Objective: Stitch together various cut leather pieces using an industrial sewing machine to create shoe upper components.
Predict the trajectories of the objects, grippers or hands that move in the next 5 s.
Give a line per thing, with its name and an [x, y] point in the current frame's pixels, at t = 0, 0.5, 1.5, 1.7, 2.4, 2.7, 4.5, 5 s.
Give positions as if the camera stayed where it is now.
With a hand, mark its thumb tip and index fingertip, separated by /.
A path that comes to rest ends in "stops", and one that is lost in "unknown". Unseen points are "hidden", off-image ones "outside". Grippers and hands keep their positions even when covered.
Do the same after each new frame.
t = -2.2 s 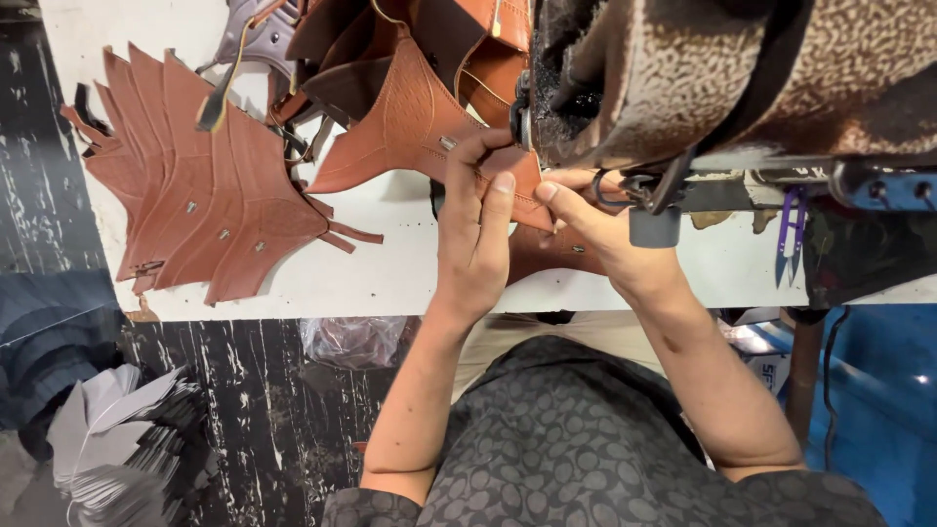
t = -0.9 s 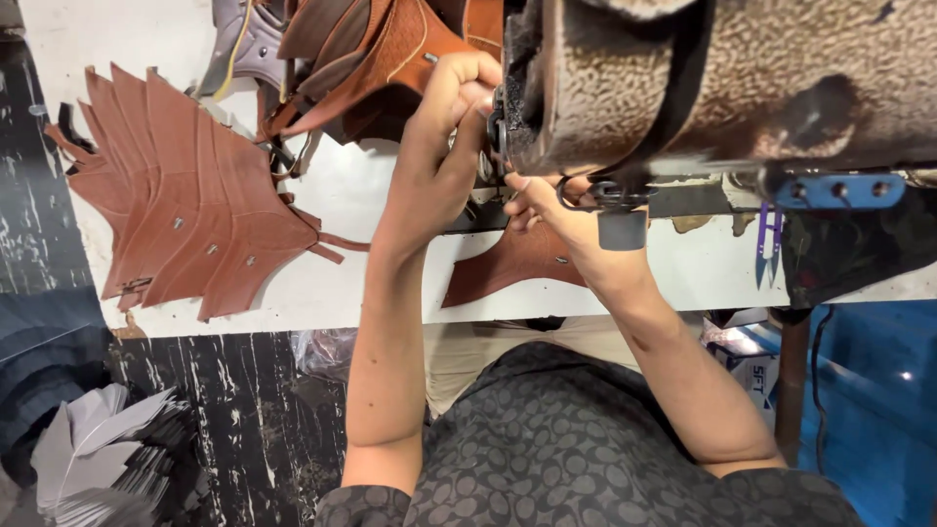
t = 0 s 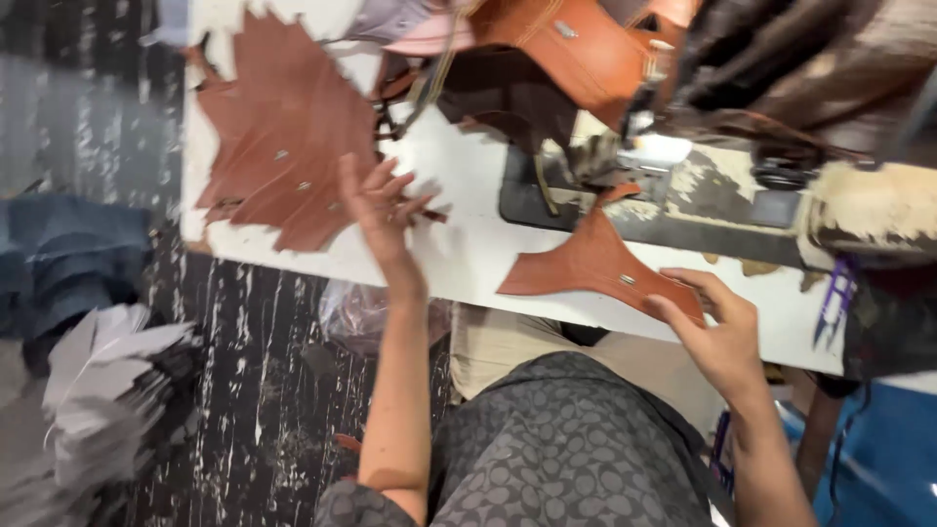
brown leather upper piece: [597, 266] [595, 277] [536, 100] [545, 91] [559, 52] [579, 20] [567, 51] [567, 51]
large stack of brown leather pieces: [300, 154] [300, 154] [300, 154] [300, 154] [300, 154] [300, 154] [382, 202] [456, 225]
left hand: [373, 198]/[348, 156] [148, 328]/[108, 224] [600, 193]/[600, 157] [596, 181]/[600, 154] [606, 150]/[610, 118] [624, 111]/[625, 79] [443, 260]/[349, 202] [366, 221]/[310, 201]
right hand: [656, 302]/[666, 274] [666, 288]/[665, 276] [628, 201]/[610, 207] [624, 203]/[610, 208] [634, 186]/[623, 185] [645, 189]/[635, 183] [919, 338]/[918, 335] unknown

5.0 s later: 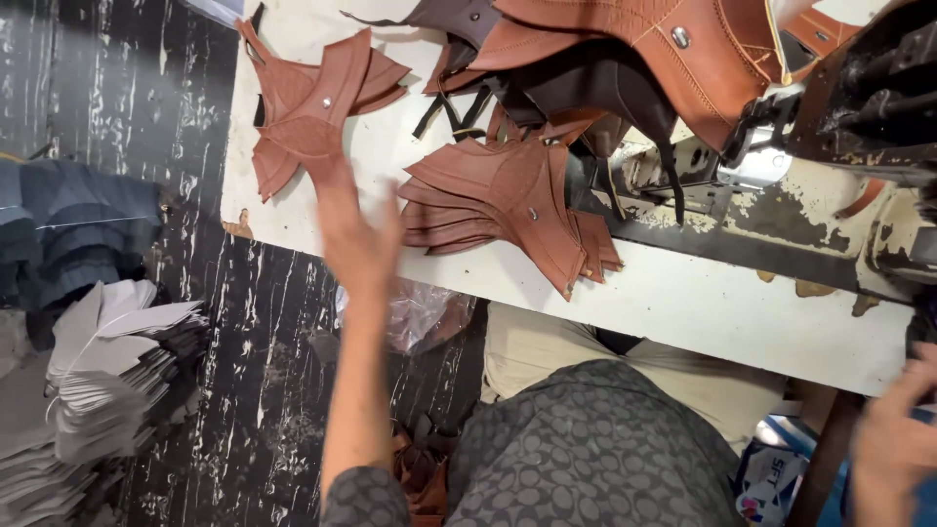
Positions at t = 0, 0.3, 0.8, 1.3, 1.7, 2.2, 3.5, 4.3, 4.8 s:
large stack of brown leather pieces: [505, 202] [505, 202] [529, 225] [716, 317] [712, 287] [720, 286] stops
small stack of brown leather pieces: [310, 105] [339, 97] [324, 151] [673, 322] hidden hidden hidden hidden hidden
pile of stitched brown and dark leather pieces: [571, 73] [571, 73] [571, 73] [571, 73] [571, 73] [571, 73] [571, 73] [530, 21] outside
brown leather upper piece: hidden hidden hidden hidden [731, 273] [654, 158] [711, 55] [723, 20] [723, 20]
left hand: [407, 191]/[352, 164] [353, 156]/[281, 101] [339, 204]/[272, 155] [594, 338]/[611, 245] [638, 304]/[619, 244] [687, 252]/[672, 191] [692, 153]/[696, 122] [621, 96]/[574, 48] [584, 72]/[582, 30]

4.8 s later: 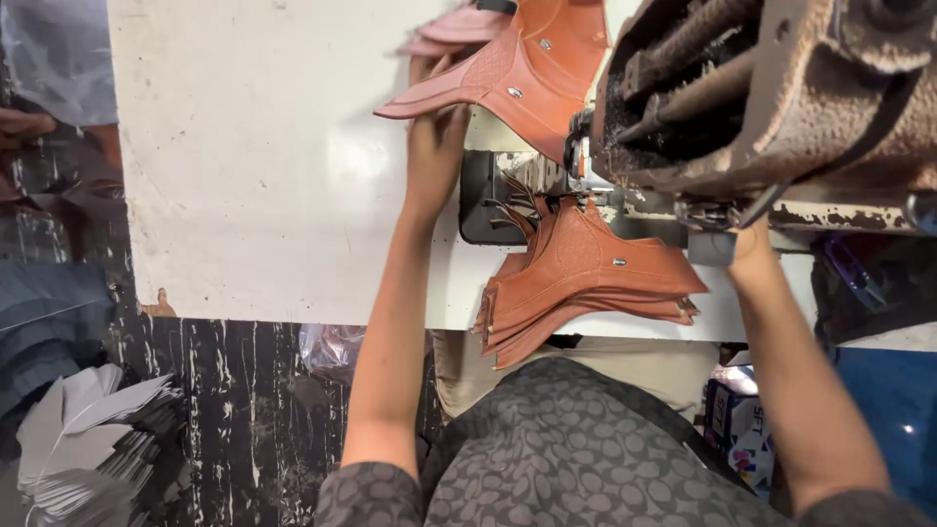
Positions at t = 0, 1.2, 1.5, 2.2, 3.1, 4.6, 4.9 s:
brown leather upper piece: [586, 261] [467, 148] [472, 116] [503, 97] [503, 97] hidden hidden
brown leather upper piece: hidden hidden hidden [589, 259] [499, 236] [538, 109] [538, 109]
brown leather upper piece: hidden hidden hidden hidden hidden [526, 229] [482, 167]
left hand: [462, 107]/[450, 70] [539, 218]/[533, 183] [544, 182]/[538, 151] [544, 215]/[533, 176] [582, 302]/[545, 245] [577, 298]/[545, 245] [547, 233]/[538, 188]
right hand: [640, 235]/[653, 195] [574, 219]/[562, 211] [571, 206]/[555, 202] [631, 278]/[653, 249] [589, 278]/[586, 268] [604, 268]/[599, 256] [581, 222]/[569, 224]

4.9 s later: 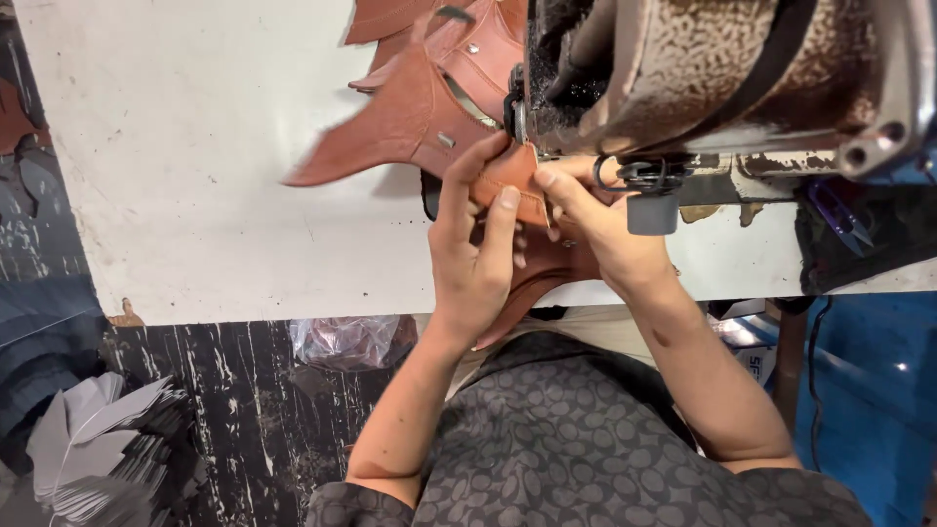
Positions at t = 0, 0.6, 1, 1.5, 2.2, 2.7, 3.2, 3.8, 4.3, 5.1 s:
brown leather upper piece: [417, 124] [420, 48] [469, 42] [469, 42] hidden hidden hidden hidden hidden hidden
brown leather upper piece: hidden hidden [554, 233] [418, 113] [411, 41] [456, 37] [456, 37] hidden hidden hidden
brown leather upper piece: hidden hidden hidden hidden hidden [552, 234] [393, 164] [437, 70] [435, 34] [457, 45]
brown leather upper piece: hidden hidden hidden hidden hidden hidden hidden hidden [569, 229] [413, 111]
left hand: [508, 195]/[494, 143] [496, 103]/[500, 70] [504, 175]/[479, 122] [498, 183]/[487, 139] [491, 90]/[494, 64] [494, 174]/[464, 120] [516, 235]/[481, 180] [504, 139]/[501, 100] [497, 101]/[478, 51] [493, 175]/[486, 129]
right hand: [549, 179]/[536, 181] [549, 181]/[541, 172] [624, 252]/[634, 223] [554, 184]/[541, 186] [543, 164]/[522, 157] [618, 262]/[634, 228] [553, 205]/[541, 208] [546, 162]/[539, 158] [614, 271]/[639, 226] [547, 189]/[535, 185]

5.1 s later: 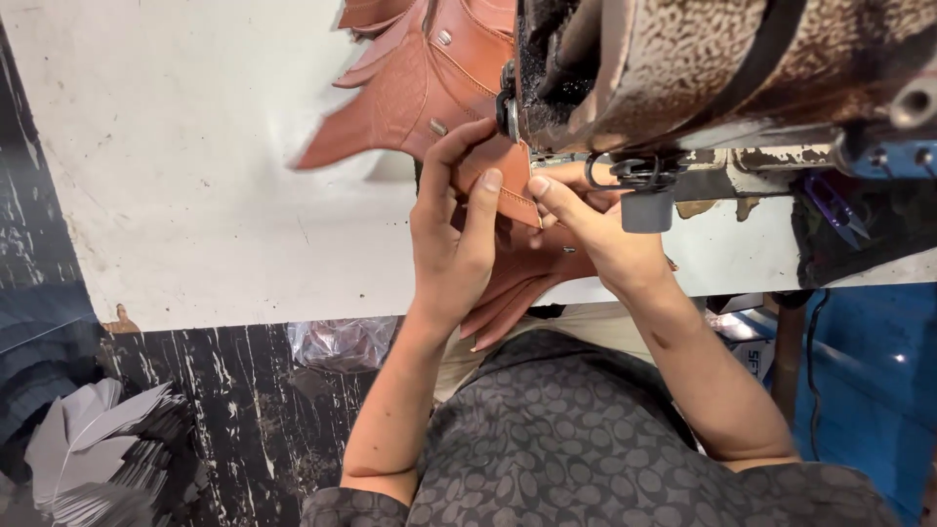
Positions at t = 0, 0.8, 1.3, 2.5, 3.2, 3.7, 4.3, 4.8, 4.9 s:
brown leather upper piece: [407, 110] [433, 13] [447, 25] hidden hidden hidden hidden hidden hidden
brown leather upper piece: hidden [543, 236] [450, 208] [444, 19] [444, 19] hidden hidden hidden hidden
brown leather upper piece: hidden hidden hidden [557, 230] [403, 111] [417, 73] outside [430, 24] [430, 24]
left hand: [489, 174]/[481, 127] [503, 61]/[512, 30] [559, 279]/[510, 214] [495, 143]/[471, 93] [494, 169]/[486, 125] [495, 142]/[495, 107] [490, 54]/[487, 27] [542, 257]/[520, 205] [519, 257]/[507, 209]
right hand: [543, 188]/[531, 184] [610, 276]/[623, 219] [566, 244]/[560, 225] [604, 256]/[626, 214] [540, 169]/[531, 162] [540, 164]/[539, 160] outside/[877, 236] unknown

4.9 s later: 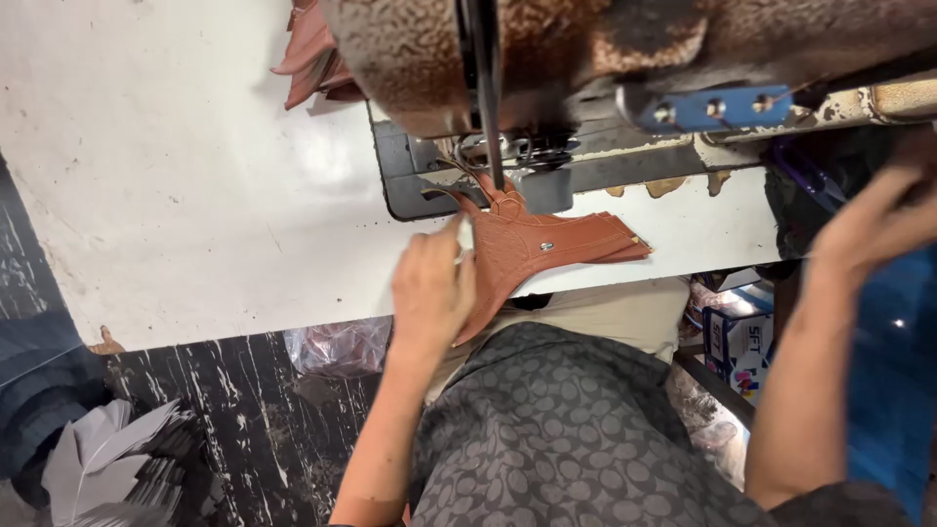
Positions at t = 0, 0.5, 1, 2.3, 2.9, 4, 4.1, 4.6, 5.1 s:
brown leather upper piece: [512, 242] [498, 247] [335, 143] [319, 23] [319, 23] hidden hidden hidden hidden
brown leather upper piece: hidden hidden hidden [508, 236] [327, 149] [298, 17] [302, 17] outside outside
brown leather upper piece: hidden hidden hidden hidden hidden [516, 237] [522, 233] [388, 198] [339, 98]
left hand: [482, 260]/[463, 213] [541, 305]/[520, 266] [435, 214]/[420, 162] [472, 259]/[460, 227] [458, 212]/[432, 161] [419, 88]/[423, 42] [420, 117]/[393, 51] [502, 245]/[441, 191] [446, 162]/[433, 106]
right hand: [886, 150]/[881, 130] [576, 255]/[582, 240] [488, 202]/[475, 198] [581, 263]/[594, 242] [504, 205]/[494, 198] [570, 244]/[578, 200] [586, 253]/[596, 208] [524, 212]/[515, 200] [494, 162]/[485, 151]

